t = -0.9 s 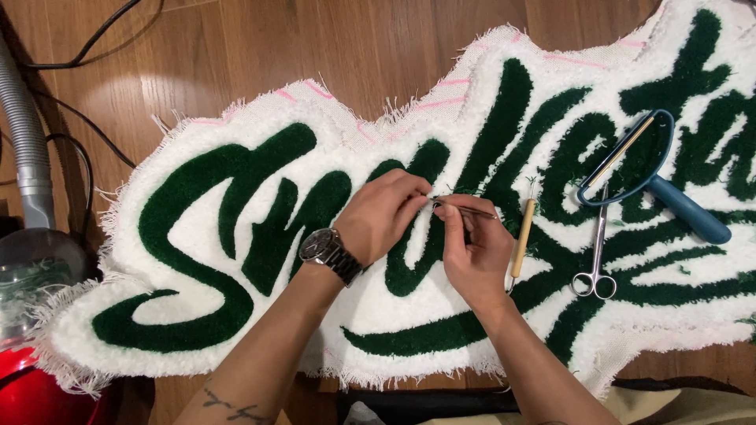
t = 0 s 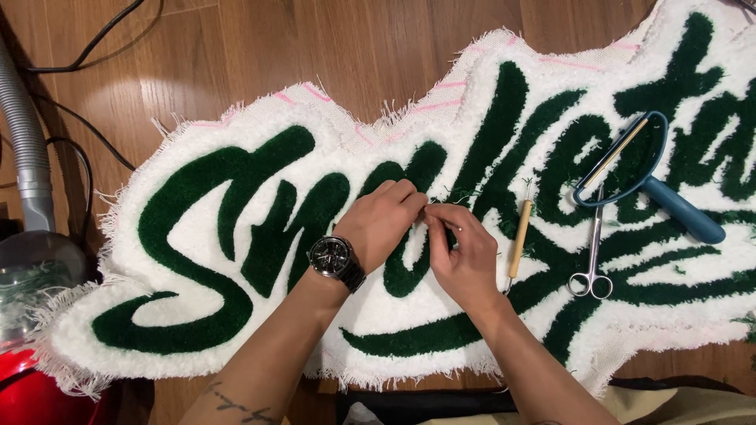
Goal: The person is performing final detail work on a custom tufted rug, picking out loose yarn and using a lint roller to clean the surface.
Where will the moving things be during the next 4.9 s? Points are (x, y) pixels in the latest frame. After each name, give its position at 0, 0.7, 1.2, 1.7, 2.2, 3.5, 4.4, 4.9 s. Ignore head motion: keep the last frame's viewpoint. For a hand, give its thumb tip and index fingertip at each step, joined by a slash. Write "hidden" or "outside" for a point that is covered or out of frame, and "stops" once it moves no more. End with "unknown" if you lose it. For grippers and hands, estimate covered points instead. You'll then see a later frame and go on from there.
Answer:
metal tweezers: (446, 211) (450, 216) (454, 216) (475, 209) (444, 202) (441, 202) (444, 201) (448, 193)
left hand: (410, 214)/(421, 203) (410, 184)/(416, 176) (408, 199)/(416, 189) (409, 202)/(421, 196) (400, 204)/(417, 169) (416, 206)/(412, 186) (423, 220)/(416, 195) (422, 210)/(418, 212)
right hand: (432, 216)/(427, 211) (438, 215)/(437, 208) (445, 215)/(439, 211) (471, 205)/(464, 203) (435, 211)/(433, 195) (429, 215)/(426, 201) (434, 204)/(422, 196) (430, 193)/(419, 193)

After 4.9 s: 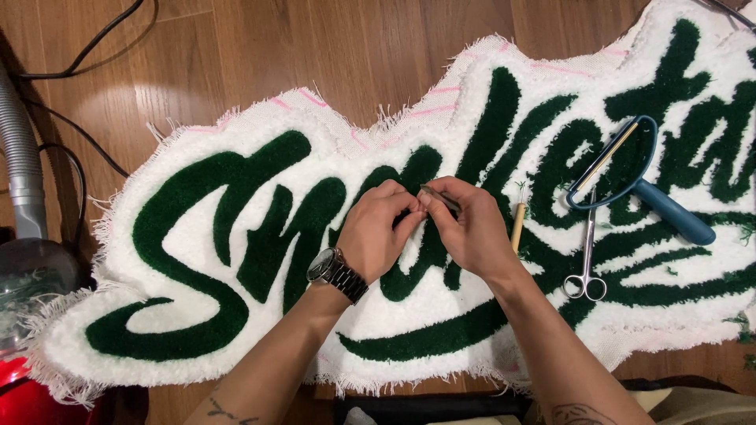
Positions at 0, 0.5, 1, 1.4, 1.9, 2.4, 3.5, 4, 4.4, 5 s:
metal tweezers: (443, 198) (468, 191) (468, 200) (525, 176) (484, 188) (442, 209) (448, 238) (448, 238) (467, 209) (567, 198)
wooden-handled pick tool: (516, 235) (516, 235) (516, 235) (516, 235) (516, 235) (516, 235) (516, 235) (506, 234) (471, 245) (514, 274)
loose white yarn strand: hidden (444, 207) (445, 198) (487, 175) stops
left hand: (418, 215)/(414, 217) (419, 218)/(414, 189) (436, 245)/(408, 172) (428, 233)/(397, 161) (414, 204)/(387, 146) (409, 200)/(387, 146) (408, 199)/(388, 150) (408, 197)/(388, 148) (285, 234)/(263, 201) (173, 350)/(191, 340)
right hand: (425, 199)/(414, 199) (450, 192)/(441, 194) (454, 207)/(454, 189) (512, 179)/(517, 152) (481, 180)/(456, 183) (436, 214)/(426, 199) (467, 253)/(483, 237) (490, 233)/(490, 197) (470, 227)/(481, 198) (477, 218)/(470, 202)

